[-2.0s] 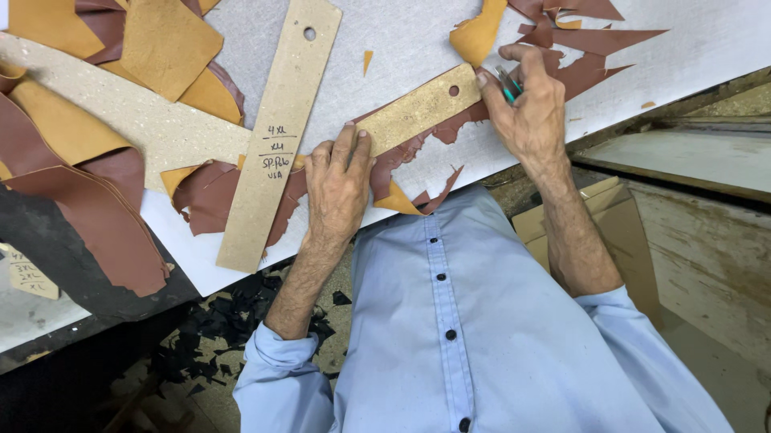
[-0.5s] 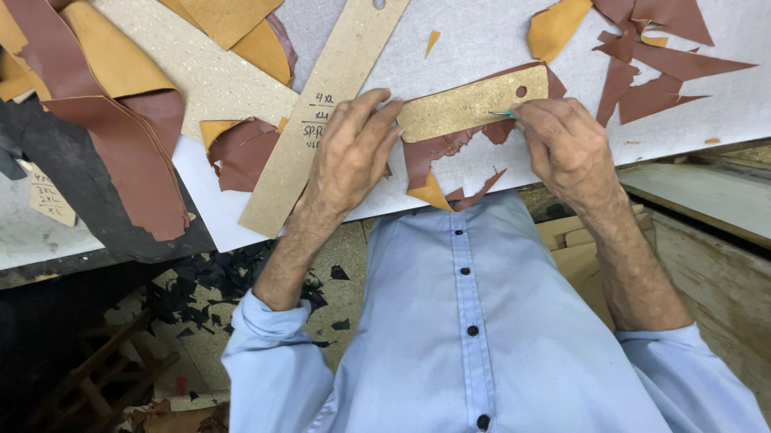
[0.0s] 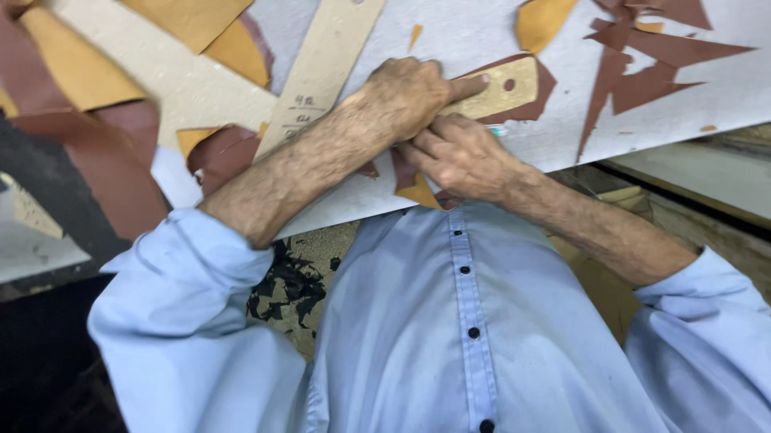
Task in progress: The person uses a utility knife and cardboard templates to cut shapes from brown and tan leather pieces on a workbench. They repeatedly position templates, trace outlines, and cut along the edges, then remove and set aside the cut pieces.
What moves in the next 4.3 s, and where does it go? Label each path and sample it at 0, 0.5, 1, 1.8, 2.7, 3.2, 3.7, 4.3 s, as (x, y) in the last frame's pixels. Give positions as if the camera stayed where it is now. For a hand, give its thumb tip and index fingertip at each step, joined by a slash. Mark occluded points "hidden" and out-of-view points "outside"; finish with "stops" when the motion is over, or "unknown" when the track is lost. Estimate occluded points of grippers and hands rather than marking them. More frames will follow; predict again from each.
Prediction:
teal utility knife: (495, 131) (659, 81) (538, 67) (550, 72) (569, 116) (569, 88) (600, 74) (607, 82)
short yellowish cardboard template: (484, 93) (474, 97) (452, 101) (431, 113) (392, 4) (374, 7) stops
rectangular brown leather strip: hidden hidden hidden hidden (459, 98) (432, 51) (218, 217) (70, 175)
left hand: (437, 118)/(486, 81) (416, 128)/(466, 92) (448, 129)/(495, 82) (470, 168)/(476, 130) (400, 71)/(375, 28) (417, 74)/(403, 73) (231, 202)/(210, 161) (237, 197)/(170, 180)
right hand: (427, 173)/(404, 145) (614, 98)/(597, 83) (540, 101)/(546, 73) (456, 106)/(450, 88) (550, 114)/(570, 96) (558, 79)/(576, 76) (597, 74)/(599, 65) (598, 76)/(605, 72)

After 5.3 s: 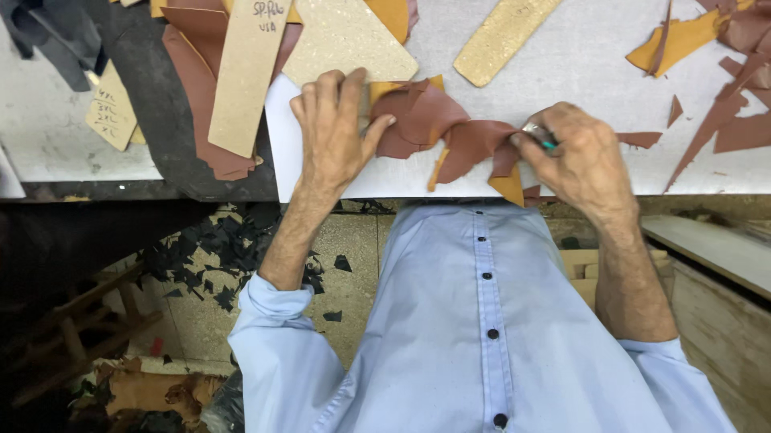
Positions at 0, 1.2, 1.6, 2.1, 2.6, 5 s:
teal utility knife: (545, 140) (689, 97) (754, 132) (662, 253) (708, 263) (685, 142)
jagged brown leather offcut with tan corner: (508, 168) (670, 18) hidden hidden hidden hidden
curved brown leather scrap with tan fold: (424, 118) (547, 168) (582, 222) hidden hidden hidden
small tan leather scrap: (672, 43) (619, 47) hidden hidden hidden hidden
long pointed brown leather scrap: (747, 75) (747, 75) (712, 94) (561, 273) hidden hidden
left hand: (384, 120)/(355, 71) (519, 136)/(518, 130) (611, 142)/(593, 93) (620, 140)/(620, 79) (665, 151)/(686, 85) unknown
right hand: (517, 138)/(533, 132) (674, 101)/(674, 93) (708, 129)/(733, 107) (629, 248)/(629, 233) (729, 218)/(730, 213) (653, 123)/(652, 140)

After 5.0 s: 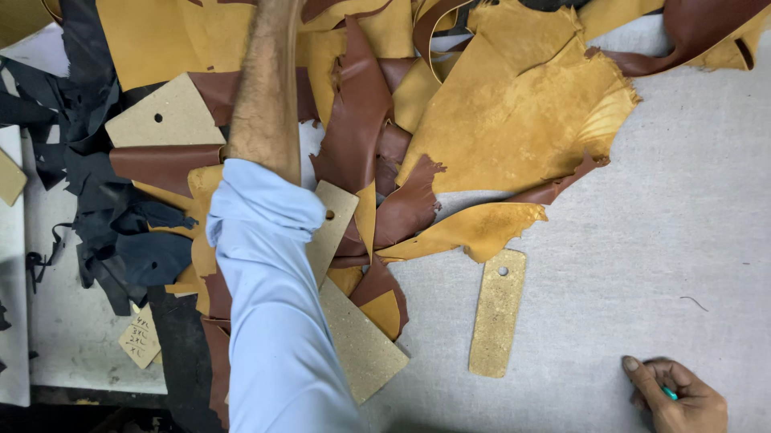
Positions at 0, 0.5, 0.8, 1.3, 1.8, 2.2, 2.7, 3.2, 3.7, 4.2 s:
teal utility knife: (669, 392) (666, 395) (661, 390) (553, 360) (714, 330) (669, 369) (643, 362) outside outside outside
short yellowish cardboard template: (498, 313) (498, 313) (498, 313) (512, 286) (655, 321) stops
large brown leather piece with fan-shaped end and curled tan tail: (367, 289) (367, 289) (367, 289) (367, 289) (367, 289) (367, 289) (390, 300) (608, 372) (655, 349) (619, 376)
ragged brown leather piece with long tan strip: (410, 204) (410, 204) (410, 204) (452, 206) (556, 240) (614, 376) stops
right hand: (634, 364)/(637, 382) (627, 366)/(631, 380) (627, 361)/(633, 372) (494, 322)/(495, 291) (712, 320)/(717, 297) (647, 351)/(658, 327) (614, 347)/(632, 321) (661, 415)/(661, 412) outside outside/(703, 425)

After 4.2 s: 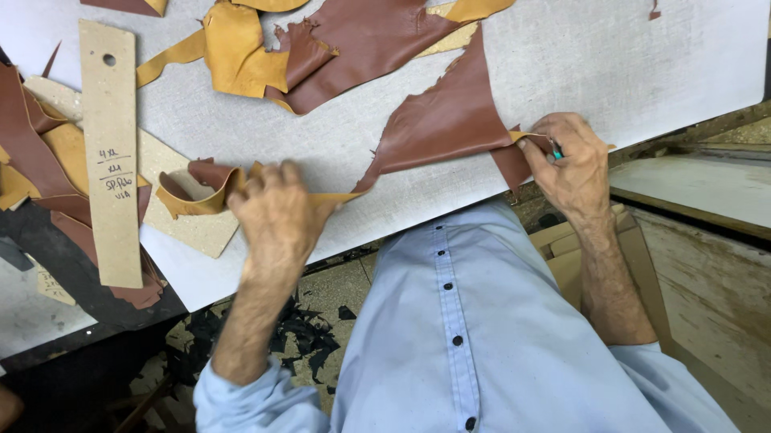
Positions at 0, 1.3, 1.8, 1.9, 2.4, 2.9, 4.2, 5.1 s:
teal utility knife: (555, 150) (551, 130) (547, 179) (546, 179) (557, 183) (596, 180) (534, 220) (488, 231)
small notched brown leather scrap: (511, 167) (511, 167) (512, 172) (513, 173) (514, 179) (565, 159) (700, 117) (700, 117)
large brown leather piece with fan-shaped end and curled tan tail: (448, 118) (419, 122) (424, 128) (419, 127) (416, 126) (409, 124) stops
left hand: (340, 203)/(288, 163) (432, 195)/(386, 139) (439, 193)/(376, 138) (433, 206)/(373, 151) (416, 226)/(373, 177) (494, 185)/(433, 134) (498, 239)/(471, 231) (435, 268)/(419, 249)
right hand: (522, 145)/(532, 130) (516, 123)/(534, 94) (516, 166)/(547, 155) (512, 170)/(541, 164) (526, 170)/(540, 172) (575, 171)/(581, 168) (516, 231)/(531, 227) (469, 242)/(484, 238)

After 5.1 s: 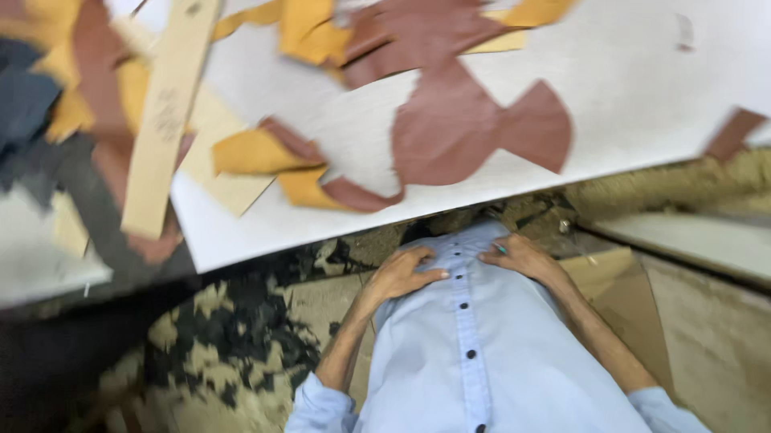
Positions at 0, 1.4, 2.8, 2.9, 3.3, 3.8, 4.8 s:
teal utility knife: (501, 250) (578, 134) (684, 64) (741, 96) (591, 151) (582, 168) (500, 75)
short yellowish cardboard template: (499, 43) (499, 43) (581, 45) (641, 52) (514, 146) (502, 136) (429, 126)
large brown leather piece with fan-shaped end and curled tan tail: (448, 126) (445, 119) (465, 110) stops
ragged brown leather piece with long tan strip: (422, 34) (422, 34) (422, 34) (422, 34) (422, 34) (422, 34) (410, 45)
left hand: (445, 276)/(430, 257) (431, 241)/(423, 234) (440, 220)/(407, 186) (434, 217)/(407, 189) (444, 192)/(440, 168) (452, 190)/(453, 160) (427, 197)/(415, 185)
right hand: (481, 258)/(496, 257) (549, 123)/(554, 111) (635, 59)/(648, 53) (692, 74)/(696, 67) (567, 150)/(568, 141) (560, 152)/(569, 139) (484, 72)/(475, 49)

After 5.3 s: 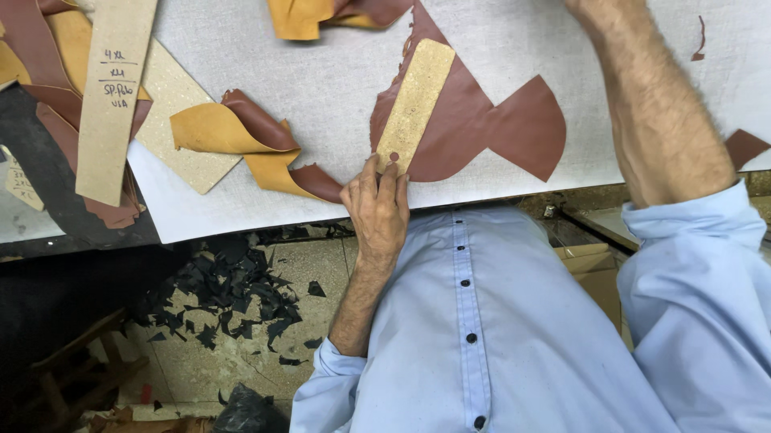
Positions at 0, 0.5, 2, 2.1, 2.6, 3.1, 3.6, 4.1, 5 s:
teal utility knife: hidden hidden (483, 47) (491, 47) (439, 31) (450, 38) (450, 83) (436, 102) (418, 175)
short yellowish cardboard template: (414, 107) (418, 105) (427, 96) (427, 96) (424, 92) (421, 95) (428, 95) (442, 93) (438, 94)
left hand: (404, 178)/(392, 163) (360, 179)/(348, 164) (425, 144)/(427, 104) (424, 142)/(426, 104) (425, 141)/(425, 101) (425, 143)/(424, 103) (512, 163)/(447, 128) (525, 176)/(461, 154) (432, 120)/(451, 77)

